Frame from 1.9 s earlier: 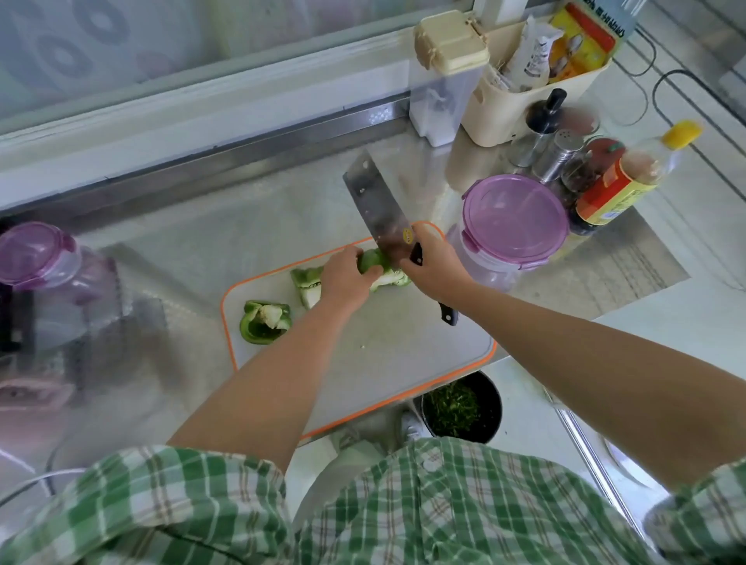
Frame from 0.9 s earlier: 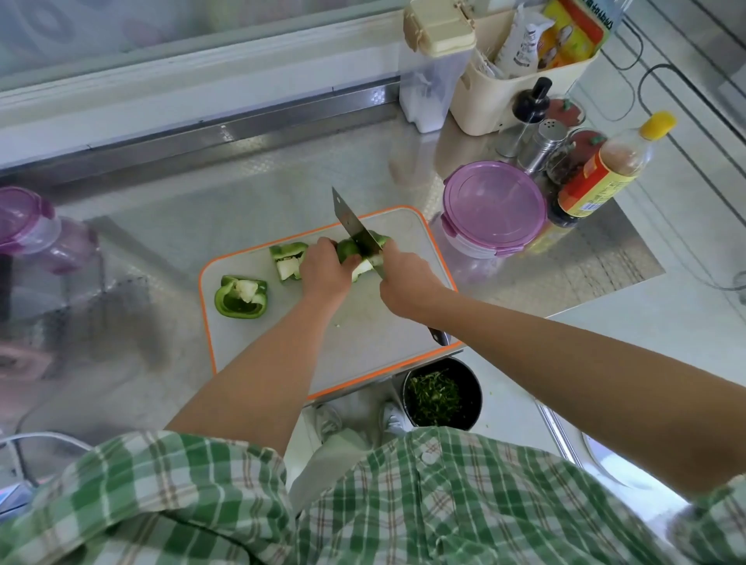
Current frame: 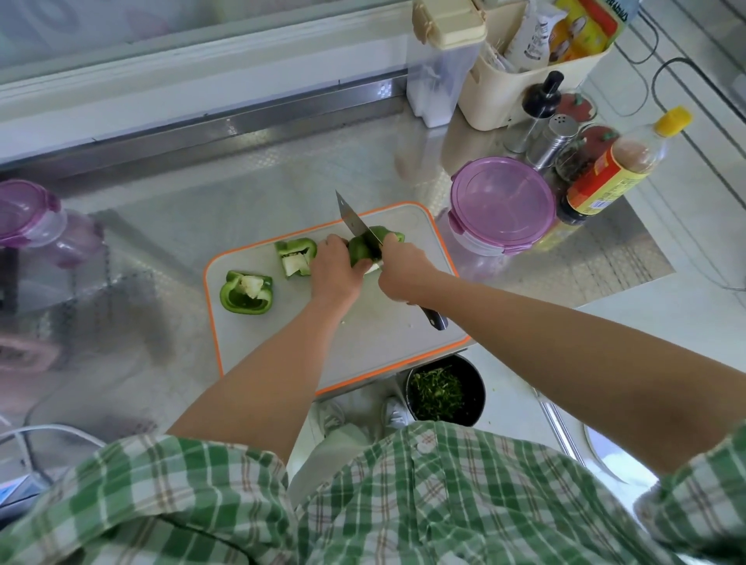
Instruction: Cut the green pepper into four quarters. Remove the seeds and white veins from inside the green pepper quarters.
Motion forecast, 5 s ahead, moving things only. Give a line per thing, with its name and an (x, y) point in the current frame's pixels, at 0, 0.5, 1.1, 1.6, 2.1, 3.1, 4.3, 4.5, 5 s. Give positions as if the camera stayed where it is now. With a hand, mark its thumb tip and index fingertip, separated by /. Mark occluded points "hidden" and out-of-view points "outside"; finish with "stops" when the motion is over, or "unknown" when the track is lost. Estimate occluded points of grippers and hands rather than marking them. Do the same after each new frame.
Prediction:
cleaver with black handle: (371, 241) (373, 250) (372, 259) (373, 259) (372, 270) stops
green pepper quarter: (360, 250) (355, 255) (346, 268) (336, 287) (336, 305) (449, 402) (466, 414) (469, 417) (461, 411)
left hand: (366, 258)/(344, 250) (362, 260)/(339, 251) (348, 263)/(333, 255) (316, 277)/(325, 284) (316, 294)/(332, 300) (464, 380)/(461, 397) (472, 400)/(463, 401) (470, 404)/(475, 409) (462, 401)/(462, 402)
right hand: (394, 271)/(389, 257) (395, 285)/(389, 268) (388, 287)/(387, 274) (378, 283)/(380, 284) (373, 297)/(377, 262) (450, 415)/(466, 387) (483, 415)/(483, 401) (488, 418)/(490, 407) (489, 413)/(479, 404)

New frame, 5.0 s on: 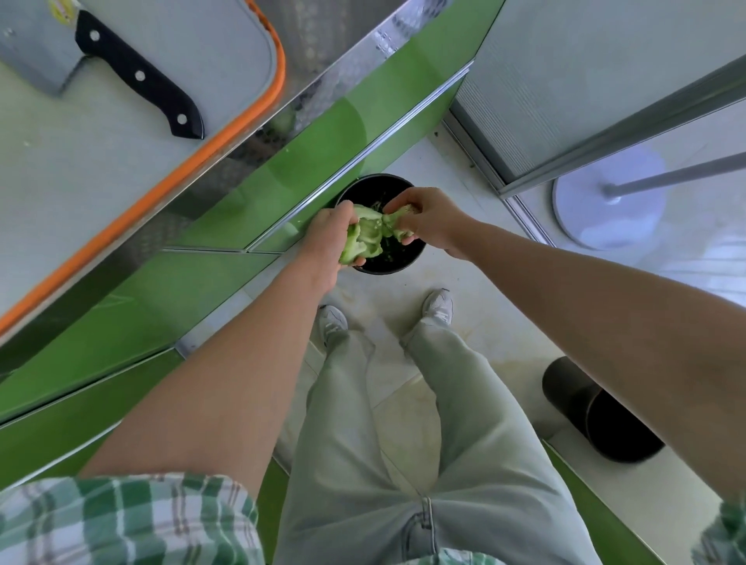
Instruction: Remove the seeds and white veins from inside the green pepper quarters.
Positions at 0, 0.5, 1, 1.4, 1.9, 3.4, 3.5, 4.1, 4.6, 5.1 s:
green pepper quarter: (364, 234) (365, 211) (366, 211) (367, 219) (368, 219) (366, 197) stops
left hand: (357, 219)/(362, 222) (375, 205)/(364, 198) (364, 202)/(359, 200) (361, 203)/(369, 207) (357, 196)/(366, 209) (375, 212)/(359, 183) (378, 212)/(359, 183) (379, 208)/(358, 182) stops
right hand: (403, 223)/(388, 215) (405, 204)/(388, 198) (398, 207)/(386, 187) (379, 212)/(384, 209) (376, 208)/(382, 201) (392, 171)/(389, 168) (385, 172)/(378, 173) (390, 177)/(385, 164) (387, 179)/(390, 156) (383, 183)/(381, 165)

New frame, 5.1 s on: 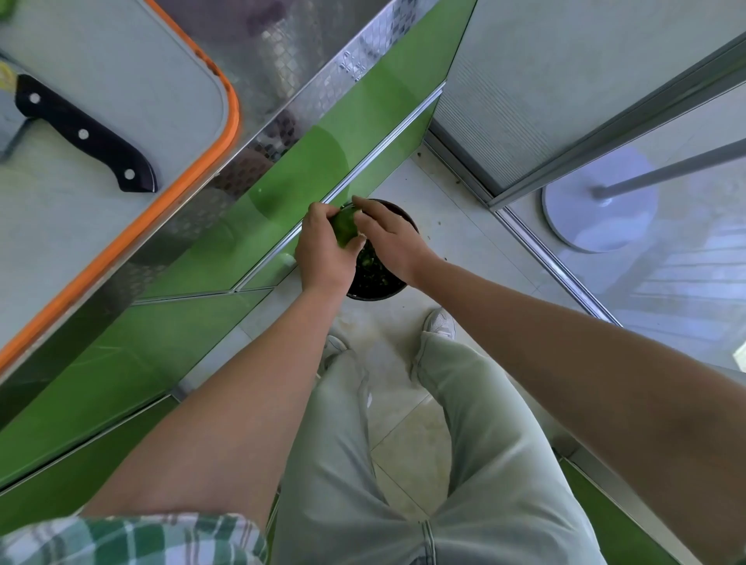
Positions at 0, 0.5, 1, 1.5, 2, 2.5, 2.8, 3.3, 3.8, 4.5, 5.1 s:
green pepper quarter: (344, 225) (346, 223) (356, 238) (350, 237) (364, 266) (353, 262) (351, 257) (342, 261) (350, 268) (345, 269) (339, 264)
left hand: (362, 233)/(334, 214) (364, 232)/(335, 214) (342, 228)/(352, 238) (336, 223)/(357, 228) (345, 226)/(359, 249) (331, 227)/(339, 254) (325, 221)/(338, 253) (315, 224)/(328, 254) (334, 230)/(334, 257) (327, 237)/(333, 262) (320, 242)/(327, 261)
right hand: (361, 213)/(358, 194) (368, 205)/(367, 183) (390, 205)/(379, 194) (359, 234)/(347, 239) (349, 257)/(357, 239) (358, 241)/(362, 250) (370, 219)/(361, 225) (360, 237)/(353, 240) (336, 257)/(348, 246) (342, 249)/(343, 248) (358, 235)/(354, 235)

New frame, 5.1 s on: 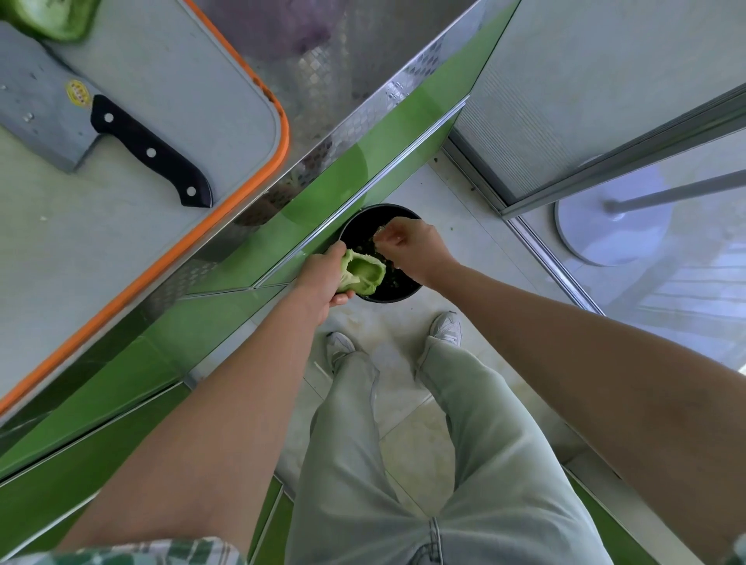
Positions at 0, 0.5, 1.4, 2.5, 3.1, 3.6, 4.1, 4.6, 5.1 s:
left hand: (344, 249)/(350, 268) (338, 242)/(342, 270) (357, 259)/(376, 266) (351, 246)/(363, 278) (356, 268)/(368, 269) (365, 270)/(378, 276) (363, 266)/(378, 287) (348, 261)/(366, 276) (356, 291)/(363, 240)
right hand: (381, 245)/(377, 244) (392, 245)/(373, 250) (368, 253)/(375, 249) (381, 240)/(380, 249) (362, 259)/(366, 241) (375, 247)/(378, 246) (378, 266)/(394, 267) (372, 255)/(365, 244) (383, 227)/(374, 227)

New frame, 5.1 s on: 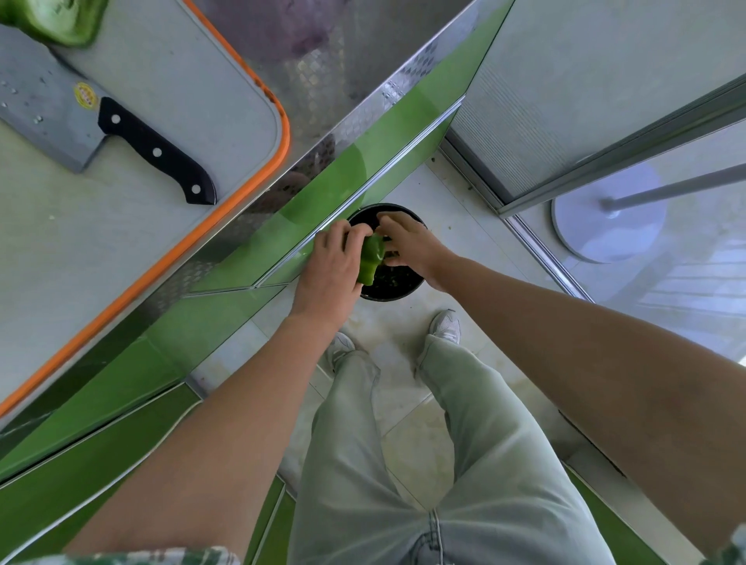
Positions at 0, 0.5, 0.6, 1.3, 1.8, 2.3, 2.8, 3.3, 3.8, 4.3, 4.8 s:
green pepper quarter: (369, 257) (378, 250) (378, 249) (368, 246) (368, 245) (374, 247) (367, 255) (362, 250) (361, 246) (362, 249) (383, 251)
left hand: (356, 288)/(362, 237) (373, 274)/(370, 223) (374, 274)/(369, 224) (374, 273)/(357, 220) (379, 270)/(355, 220) (380, 267)/(384, 233) (359, 239)/(376, 247) (345, 240)/(363, 236) (338, 237)/(357, 232) (344, 247)/(345, 229) (361, 248)/(367, 233)
right hand: (382, 224)/(373, 225) (393, 220)/(375, 224) (393, 221)/(375, 222) (383, 216)/(371, 215) (386, 211)/(378, 203) (385, 241)/(382, 223) (379, 250)/(371, 228) (383, 250)/(384, 253) (386, 243)/(383, 245) (393, 234)/(378, 237) (400, 213)/(380, 235)

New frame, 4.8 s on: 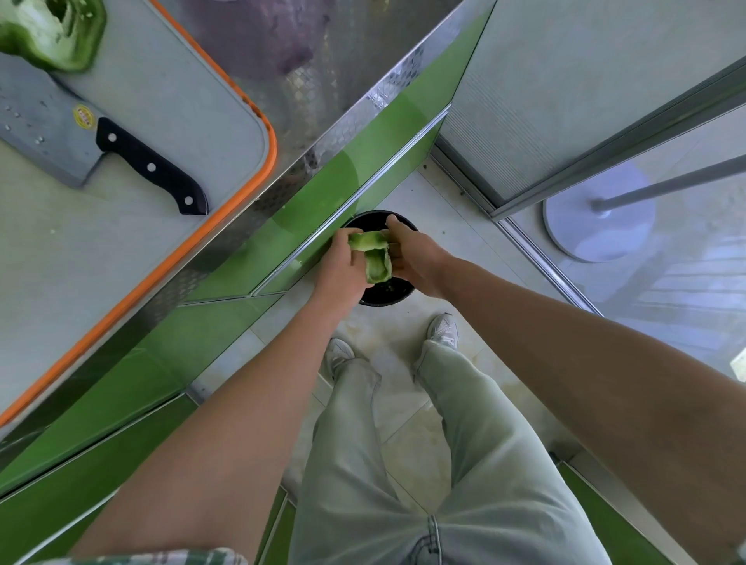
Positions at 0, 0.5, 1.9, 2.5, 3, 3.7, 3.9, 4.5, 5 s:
green pepper quarter: (373, 255) (355, 256) (364, 256) (369, 258) (366, 255) (346, 264) (352, 265) stops
left hand: (351, 253)/(357, 238) (332, 250)/(332, 239) (335, 252)/(339, 237) (355, 241)/(361, 253) (356, 238)/(356, 252) (332, 249)/(342, 252) (337, 247)/(349, 254) (335, 247)/(347, 256) (344, 251)/(348, 254)
right hand: (388, 218)/(370, 241) (400, 214)/(377, 241) (383, 240)/(368, 253) (383, 262)/(369, 253) (373, 254)/(382, 253) (402, 246)/(392, 235) (357, 252)/(358, 244) (374, 243)/(374, 251) (375, 270)/(362, 270)

